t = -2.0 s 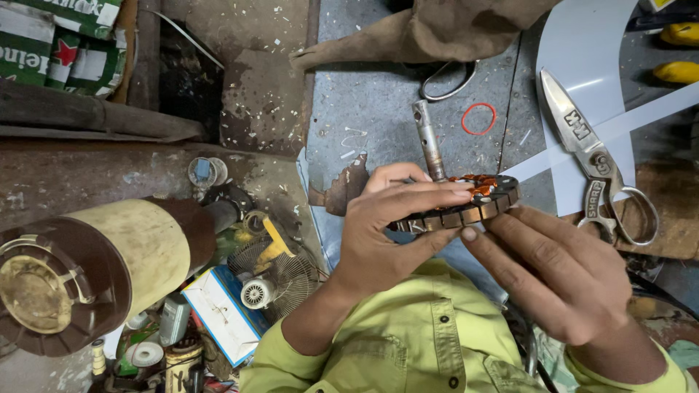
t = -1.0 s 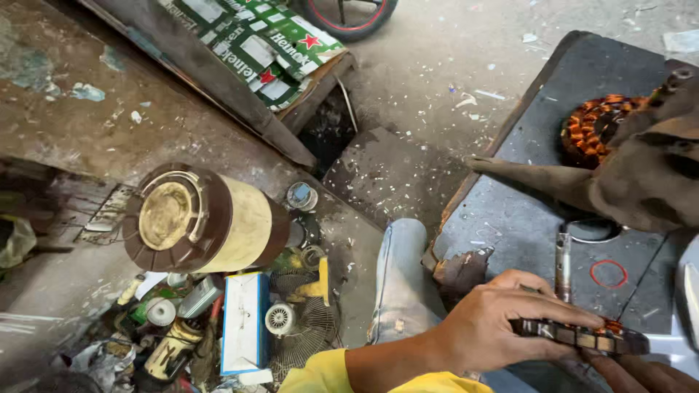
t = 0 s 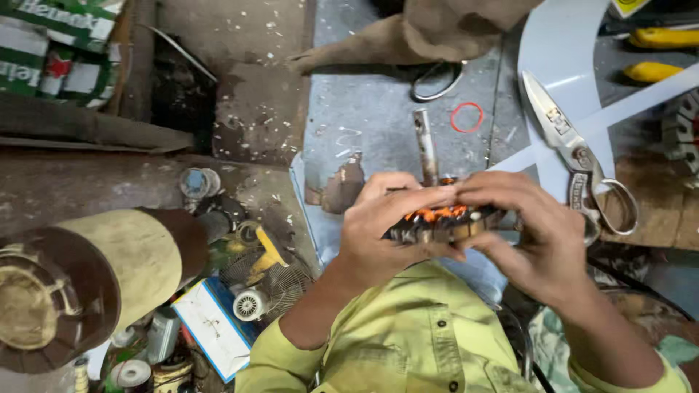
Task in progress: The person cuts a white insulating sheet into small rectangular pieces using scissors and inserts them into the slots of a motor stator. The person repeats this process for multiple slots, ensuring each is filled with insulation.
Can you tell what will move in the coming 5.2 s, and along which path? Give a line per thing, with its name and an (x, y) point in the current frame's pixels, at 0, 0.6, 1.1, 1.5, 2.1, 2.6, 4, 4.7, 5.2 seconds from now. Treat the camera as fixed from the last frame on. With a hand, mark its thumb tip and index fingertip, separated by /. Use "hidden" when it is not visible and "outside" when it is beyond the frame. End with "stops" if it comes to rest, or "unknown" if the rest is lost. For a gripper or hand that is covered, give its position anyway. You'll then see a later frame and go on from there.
motor stator with copper windings and shaft: (442, 222) (447, 233) (450, 199) (442, 178) (429, 167) (415, 145) (407, 146) stops
large steel scissors: (580, 156) (580, 156) (580, 156) (580, 156) (580, 156) (580, 156) (475, 270) (582, 144) (579, 143)
narrow white insulating strip: (595, 122) (595, 122) (595, 122) (595, 122) (595, 122) (595, 122) (541, 170) (549, 134) (549, 134)
small white insulation piece: hidden hidden hidden hidden hidden hidden hidden (470, 219) (544, 206)
left hand: (456, 257)/(443, 192) (463, 277)/(446, 218) (465, 231)/(451, 176) (450, 197)/(423, 141) (436, 188)/(427, 152) (411, 155)/(371, 121) (442, 220)/(436, 191) (456, 226)/(464, 204) (404, 169)/(338, 120)
right hand: (462, 237)/(477, 193) (475, 244)/(480, 221) (463, 199)/(482, 207) (467, 183)/(480, 178) (472, 166)/(464, 171) (585, 160)/(588, 125) (476, 325)/(473, 252) (599, 208)/(606, 146) (553, 210)/(555, 200)

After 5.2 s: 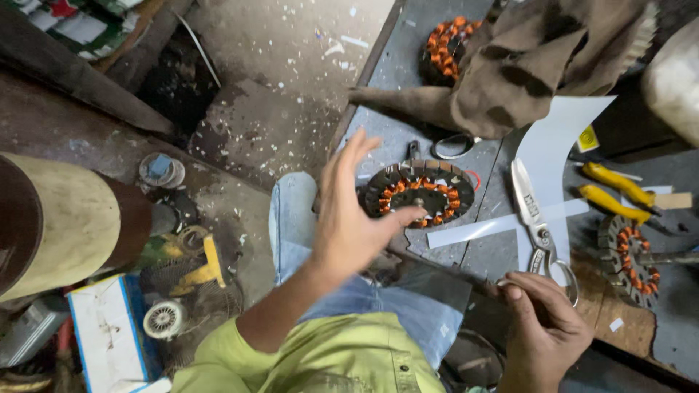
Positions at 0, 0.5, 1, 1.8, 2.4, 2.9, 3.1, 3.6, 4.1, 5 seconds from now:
motor stator with copper windings and shaft: (418, 194) (430, 228) (440, 235) (450, 236) (452, 239) (449, 242) (437, 261) (437, 271) (443, 245) (437, 229)
small white insulation piece: (503, 283) (455, 256) (449, 255) (459, 256) (458, 254) hidden hidden hidden hidden hidden
left hand: (414, 212)/(375, 155) (424, 251)/(424, 208) (431, 265)/(436, 222) (446, 256)/(450, 228) (438, 264)/(451, 229) (439, 270)/(446, 230) (445, 301)/(440, 242) (438, 302)/(430, 264) (455, 275)/(448, 229) (446, 242)/(445, 215)
right hand: (510, 288)/(513, 281) (458, 266)/(461, 264) (461, 257)/(458, 254) (466, 269)/(465, 256) (474, 280)/(465, 249) (462, 258)/(516, 233) (444, 278)/(458, 249) (465, 292)/(460, 269) (444, 254)/(462, 258) (466, 237)/(463, 240)

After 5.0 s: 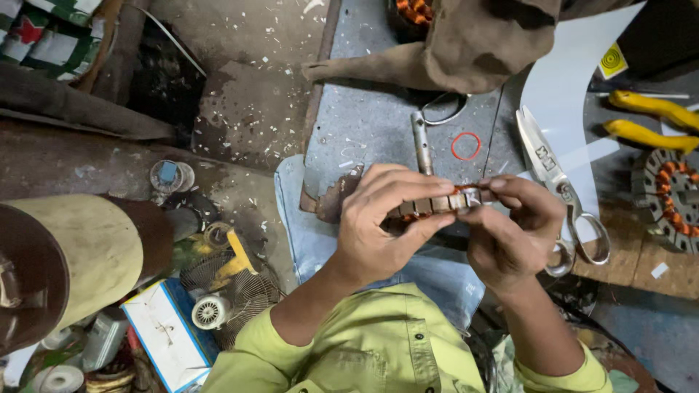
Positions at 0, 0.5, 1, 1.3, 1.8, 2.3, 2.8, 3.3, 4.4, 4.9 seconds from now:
motor stator with copper windings and shaft: (435, 203) (434, 193) (416, 202) (420, 202) (423, 207) (409, 173) (401, 145) stops
large steel scissors: (561, 188) (561, 188) (561, 188) (561, 188) (561, 188) (561, 188) (560, 192) (627, 242) (452, 277) (575, 233)
narrow white insulating strip: (548, 169) (548, 169) (548, 169) (548, 169) (548, 169) (548, 169) (548, 169) (535, 209) (530, 185) (528, 180)
left hand: (445, 218)/(439, 190) (444, 217)/(436, 165) (442, 271)/(390, 197) (421, 225)/(406, 179) (425, 229)/(428, 191) (407, 179)/(399, 143) (384, 175)/(381, 165) (431, 258)/(443, 245) (443, 233)/(445, 212) (442, 234)/(451, 215)
right hand: (473, 201)/(468, 208) (465, 194)/(478, 195) (449, 253)/(445, 257) (453, 211)/(464, 204) (452, 216)/(456, 214) (450, 204)/(436, 181) (558, 253)/(572, 213) (594, 276)/(654, 244) (435, 332)/(446, 270) (530, 279)/(581, 237)

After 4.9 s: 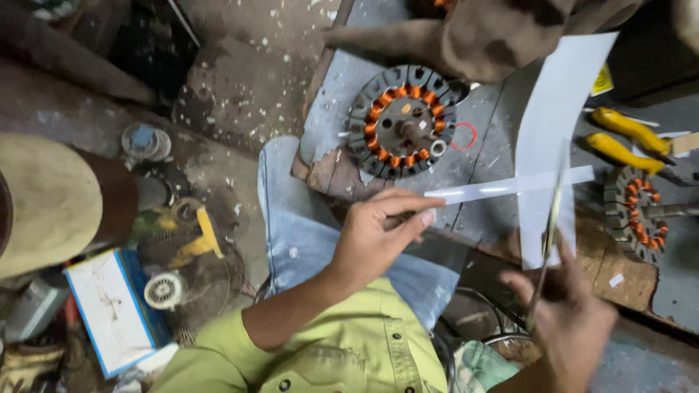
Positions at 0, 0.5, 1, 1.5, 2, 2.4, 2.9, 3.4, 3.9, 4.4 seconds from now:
motor stator with copper windings and shaft: (403, 121) (403, 121) (403, 121) (422, 192) (415, 196) (420, 198) (424, 197) (425, 199) (426, 200) (413, 224)
large steel scissors: (549, 235) (556, 192) stops
small white insulation piece: (430, 216) (447, 241) (450, 242) (454, 244) (437, 217) (435, 214) (434, 213) (438, 212) hidden hidden
left hand: (428, 220)/(439, 202) (444, 259)/(451, 218) (388, 84)/(370, 53) (417, 218)/(427, 172) (411, 224)/(420, 180) (413, 225)/(422, 183) (414, 217)/(426, 179) (411, 222)/(427, 183) (411, 222)/(431, 184) (426, 258)/(414, 196)
right hand: (501, 278)/(552, 244) (471, 266)/(477, 236) (494, 236)/(506, 225) (460, 253)/(473, 251) (439, 227)/(443, 219) (443, 225)/(440, 215) (446, 232)/(436, 213) (446, 249)/(438, 210) (451, 248)/(448, 212) (427, 233)/(441, 216)

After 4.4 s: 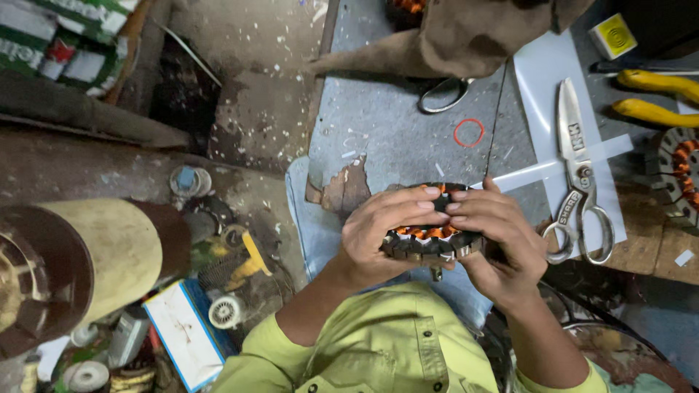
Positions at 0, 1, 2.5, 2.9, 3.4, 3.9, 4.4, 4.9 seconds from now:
motor stator with copper windings and shaft: (433, 229) (431, 193) (400, 137) stops
large steel scissors: (581, 172) (581, 172) (581, 172) (580, 169) (677, 285) (465, 281) (461, 268) (577, 181)
narrow white insulating strip: (548, 169) (548, 169) (548, 169) (533, 171) (547, 185) (530, 170) (540, 165) (540, 165)
small white insulation piece: hidden hidden hidden hidden hidden hidden (448, 212) (465, 235)
left hand: (451, 262)/(425, 204) (444, 216)/(435, 174) (370, 131)/(348, 111) (431, 230)/(445, 195) (443, 238)/(455, 221) (449, 218)/(449, 196) (449, 218)/(447, 197) (457, 238)/(467, 222)
right hand: (450, 236)/(460, 217) (446, 196)/(455, 198) (584, 240)/(602, 210) (561, 232)/(598, 187) (598, 301)/(685, 270) (463, 352)/(466, 279) (445, 323)/(457, 268) (549, 230)/(593, 173)

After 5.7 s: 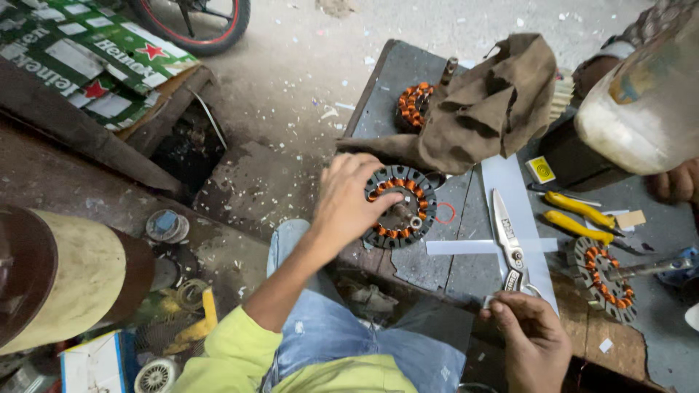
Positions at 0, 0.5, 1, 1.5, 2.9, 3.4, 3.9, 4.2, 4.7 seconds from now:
motor stator with copper windings and shaft: (395, 206) (420, 255) (421, 255) (415, 256) (415, 262) (416, 263) (423, 263) (424, 255) (418, 283)
small white insulation piece: (489, 302) (479, 296) (466, 289) (451, 280) (433, 271) (432, 271) (436, 272) hidden hidden
left hand: (399, 193)/(381, 163) (416, 265)/(420, 236) (416, 264)/(421, 237) (414, 272)/(415, 238) (413, 276)/(419, 251) (410, 277)/(422, 249) (415, 280)/(426, 248) (423, 273)/(433, 242) (431, 307)/(420, 256)
right hand: (501, 307)/(504, 299) (447, 287)/(465, 267) (419, 304)/(427, 286) (459, 286)/(464, 282) (438, 280)/(435, 270) (439, 294)/(431, 268) (447, 305)/(437, 275) (444, 272)/(448, 259) (433, 289)/(448, 271)

